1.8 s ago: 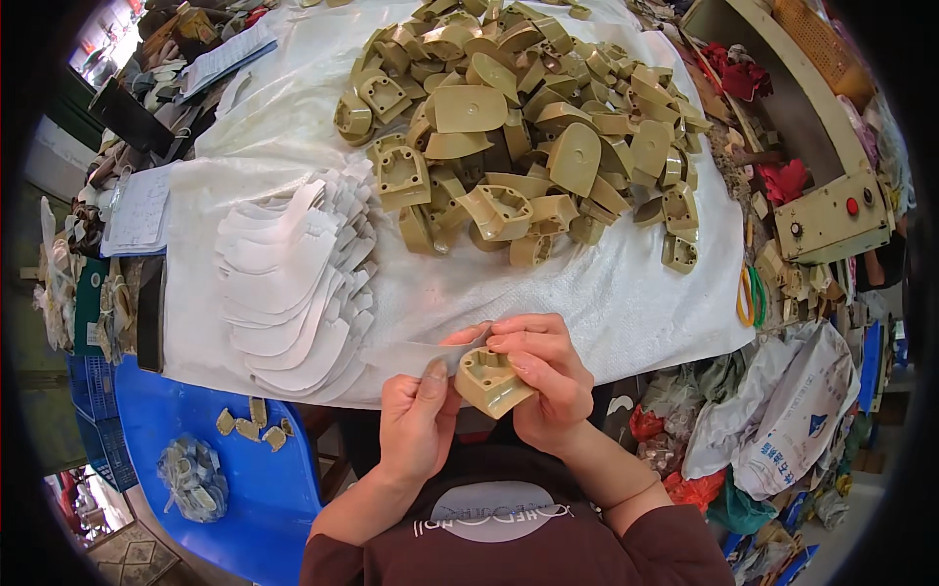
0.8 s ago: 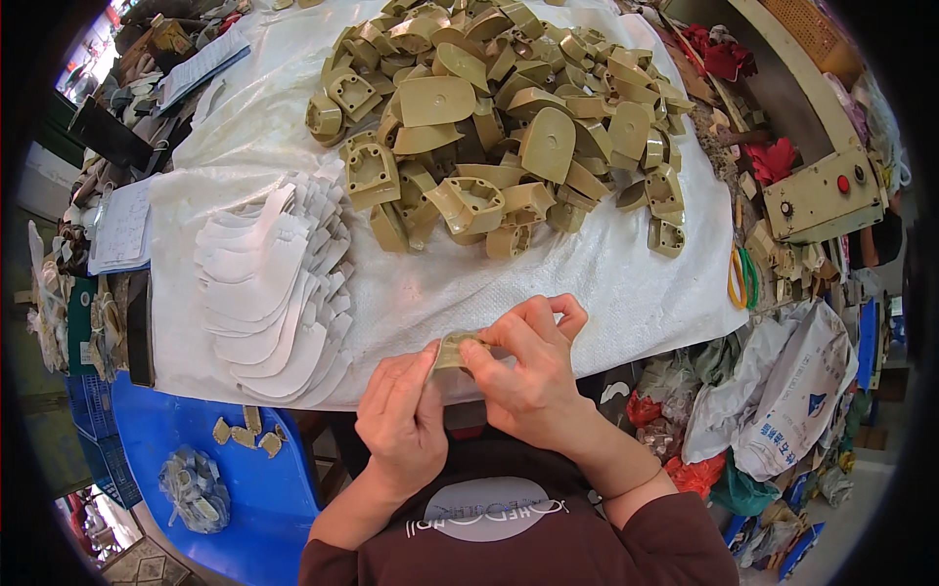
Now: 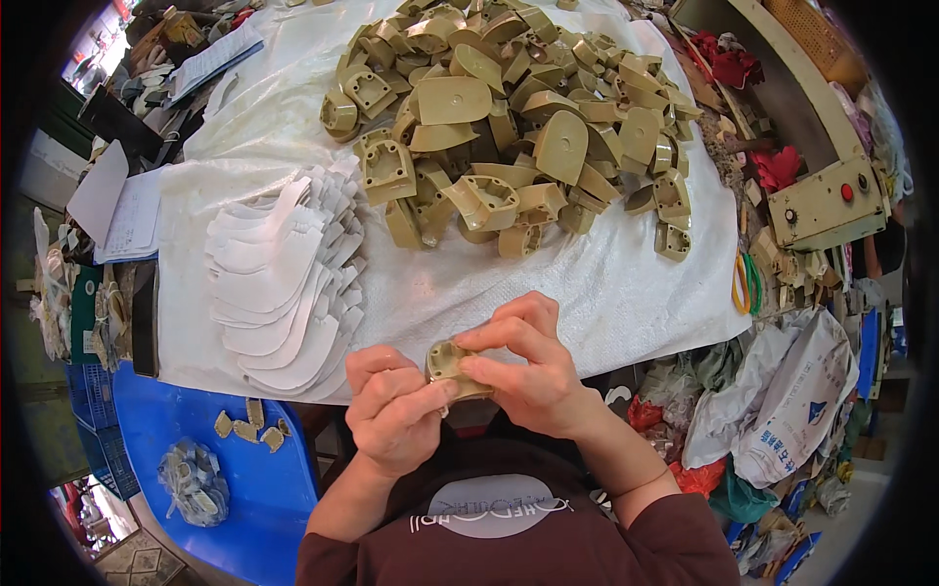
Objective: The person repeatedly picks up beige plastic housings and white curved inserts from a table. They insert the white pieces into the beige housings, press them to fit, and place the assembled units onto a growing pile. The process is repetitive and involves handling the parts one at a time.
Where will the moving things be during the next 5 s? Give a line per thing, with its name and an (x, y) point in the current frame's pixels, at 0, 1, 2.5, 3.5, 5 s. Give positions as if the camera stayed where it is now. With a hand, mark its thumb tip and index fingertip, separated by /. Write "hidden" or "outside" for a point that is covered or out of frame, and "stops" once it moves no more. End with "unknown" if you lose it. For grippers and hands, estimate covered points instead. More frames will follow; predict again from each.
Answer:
beige plastic heel housing: (455, 369) (462, 364) (491, 366) (473, 384) (486, 373)
white curved strip: (434, 360) (471, 346) (490, 343) (462, 365) (502, 348)
left hand: (456, 383)/(453, 381) (464, 392)/(465, 393) (483, 399)/(485, 399) (450, 375)/(440, 305) (486, 391)/(470, 340)
right hand: (469, 394)/(466, 369) (498, 372)/(472, 349) (497, 391)/(481, 326) (474, 374)/(448, 351) (507, 334)/(483, 340)

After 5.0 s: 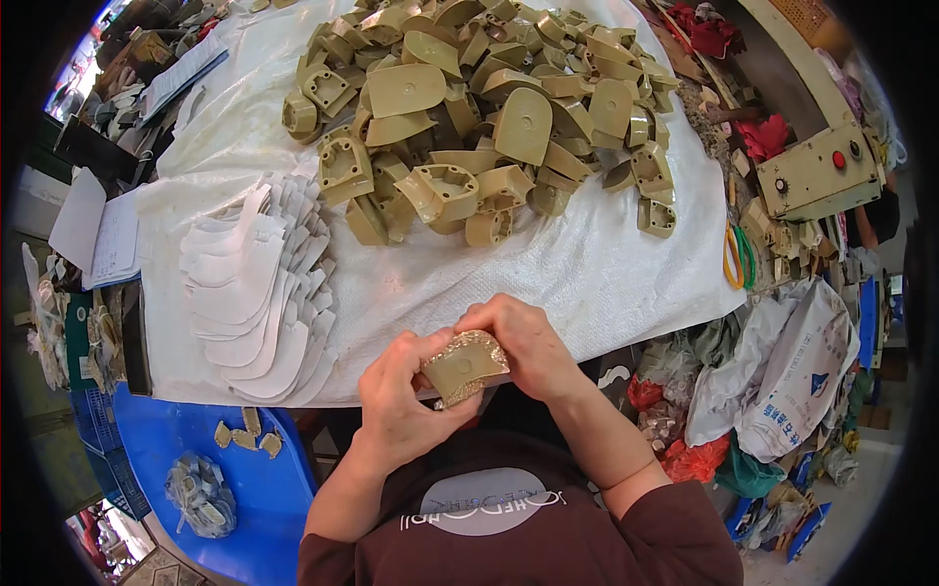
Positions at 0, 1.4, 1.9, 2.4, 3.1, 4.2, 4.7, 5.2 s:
beige plastic heel housing: (464, 368) (272, 429) (263, 428) stops
beige plastic heel housing: (439, 192) (439, 192) (439, 192) (439, 192) (457, 182) (447, 374) (442, 347) (465, 361)
white curved strip: hidden (236, 293) (236, 293) (239, 290) (375, 312) (392, 361) (420, 355) (445, 365)
left hand: (467, 385)/(442, 335) (274, 436)/(245, 427) (260, 358)/(234, 323) (264, 369)/(235, 330) (355, 315)/(386, 273) (404, 372)/(430, 326) (412, 365)/(417, 340) (449, 369)/(436, 349)
right hand: (481, 325)/(458, 333) (300, 322)/(271, 301) (278, 288)/(278, 290) (278, 290)/(275, 285) (480, 201)/(477, 151) (451, 362)/(460, 360) (475, 372)/(447, 347) (462, 382)/(453, 355)

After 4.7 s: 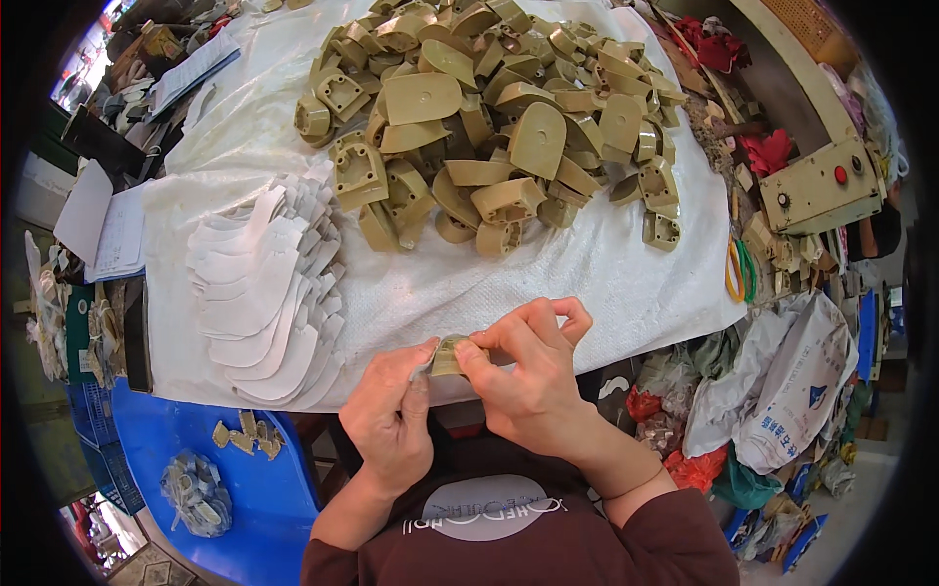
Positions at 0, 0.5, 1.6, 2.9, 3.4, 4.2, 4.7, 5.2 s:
beige plastic heel housing: (452, 355) (475, 369) (462, 385) (461, 366) (480, 370) (482, 408) (451, 373) (469, 368)
white curved strip: (430, 362) (455, 372) (483, 361) (476, 363) (475, 345) (452, 350) (438, 353) (473, 339)
left hand: (421, 372)/(427, 347) (458, 377)/(446, 357) (456, 402)/(457, 406) (468, 377)/(449, 366) (473, 409)/(471, 395) (443, 391)/(443, 316) (438, 365)/(423, 315) (480, 396)/(448, 327)
right hand: (482, 380)/(458, 355) (469, 389)/(462, 362) (521, 358)/(484, 354) (467, 370)/(475, 355) (485, 401)/(473, 328) (462, 383)/(444, 378) (476, 383)/(448, 331) (481, 370)/(479, 330)

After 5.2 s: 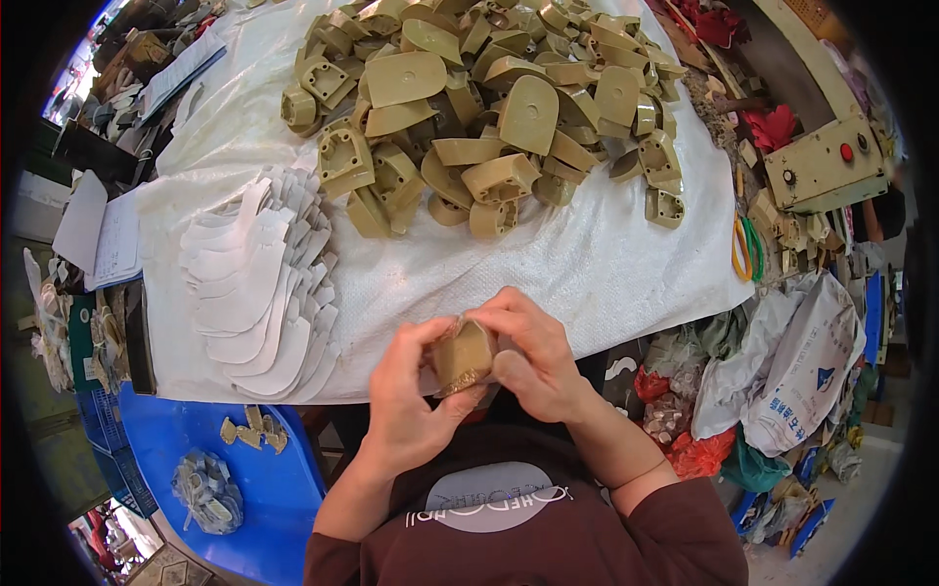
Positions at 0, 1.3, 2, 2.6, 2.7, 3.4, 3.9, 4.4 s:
beige plastic heel housing: (462, 356) (470, 340) (263, 436) (230, 440) (230, 440) hidden hidden hidden
beige plastic heel housing: (500, 179) (500, 179) (500, 179) (500, 179) (500, 179) (500, 179) (500, 180) (559, 247)
white curved strip: hidden (239, 304) (239, 304) (243, 312) (240, 313) (342, 312) (423, 292) (449, 233)
left hand: (478, 383)/(441, 314) (475, 348)/(441, 341) (278, 435)/(246, 428) (278, 360)/(262, 323) (281, 364)/(264, 323) (283, 362)/(266, 305) (364, 313)/(411, 259) (375, 238)/(420, 192)
right hand: (475, 358)/(472, 316) (476, 350)/(469, 307) (279, 306)/(261, 297) (292, 286)/(295, 280) (296, 291)/(296, 279) (399, 342)/(398, 336) (473, 185)/(526, 152) (566, 272)/(585, 217)

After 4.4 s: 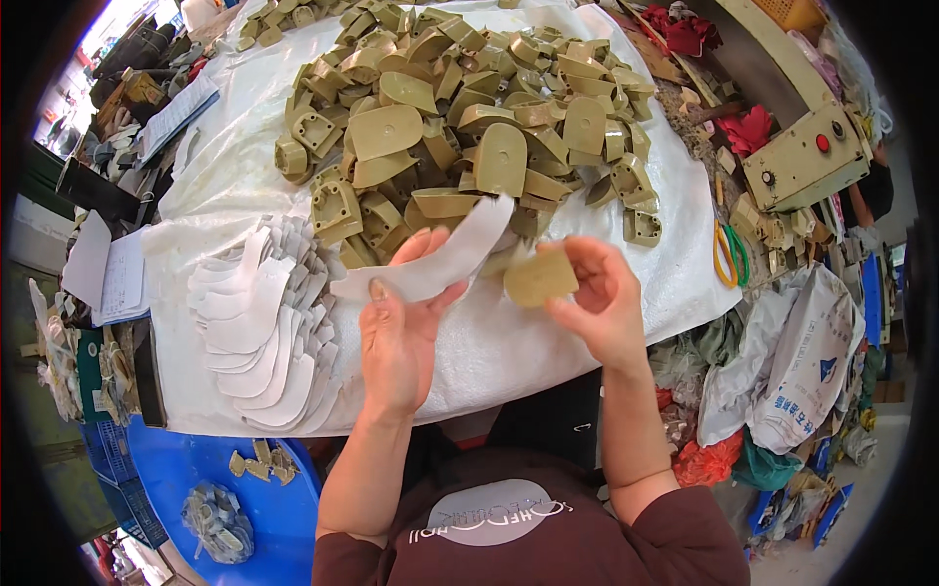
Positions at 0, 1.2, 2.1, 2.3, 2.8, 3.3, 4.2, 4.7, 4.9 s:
beige plastic heel housing: (538, 277) (457, 387) (446, 354) (460, 367) (444, 383) (449, 398) (458, 386) (456, 377) (473, 385)
white curved strip: (434, 272) (422, 373) (427, 362) (437, 374) (425, 374) (473, 367) (457, 366) (472, 367) (473, 376)
left hand: (368, 280)/(408, 234) (412, 382)/(443, 344) (434, 379)/(430, 355) (448, 381)/(435, 356) (442, 390)/(432, 395) (451, 416)/(442, 422) (459, 401)/(448, 407) (465, 384)/(450, 382) (485, 392)/(466, 387)
right hand: (548, 300)/(562, 246) (464, 377)/(463, 369) (481, 373)/(451, 356) (471, 383)/(455, 360) (462, 397)/(453, 378) (512, 356)/(481, 350) (465, 382)/(451, 348) (467, 379)/(472, 363) (481, 391)/(481, 372)

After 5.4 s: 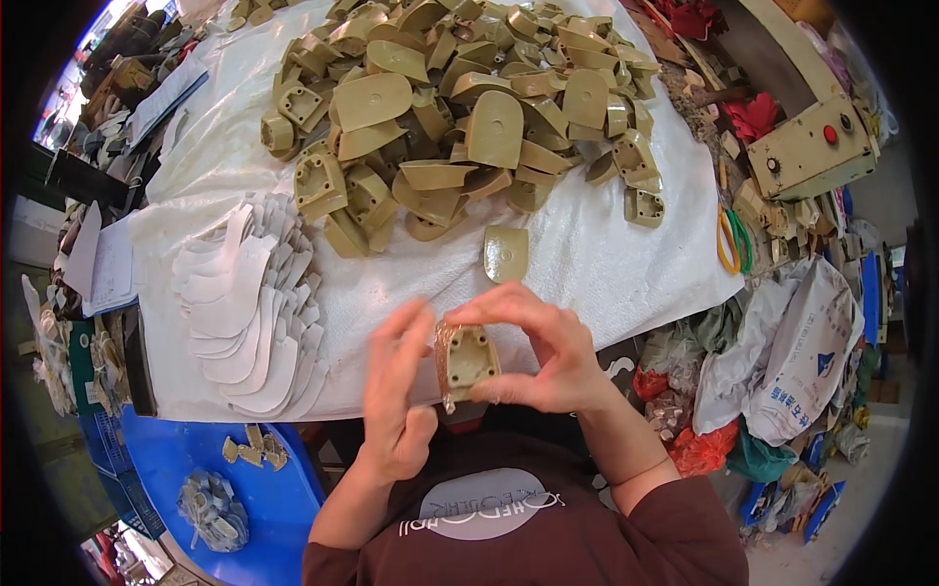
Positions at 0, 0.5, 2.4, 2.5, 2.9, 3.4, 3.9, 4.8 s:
beige plastic heel housing: (468, 360) (470, 400) (449, 368) (448, 366) (453, 362) (441, 361) (251, 451) hidden
white curved strip: (443, 349) (447, 389) (448, 342) (447, 340) (451, 331) (457, 341) hidden hidden
left hand: (452, 406)/(435, 326) (425, 397)/(436, 307) (448, 385)/(435, 332) (449, 382)/(433, 330) (470, 361)/(429, 348) (450, 371)/(432, 329) (267, 446)/(226, 436) (204, 319)/(200, 274)
right hand: (472, 398)/(466, 314) (451, 366)/(432, 369) (461, 338)/(456, 345) (461, 335)/(454, 342) (467, 334)/(447, 320) (447, 358)/(442, 315) (299, 299)/(263, 292) (285, 322)/(282, 326)

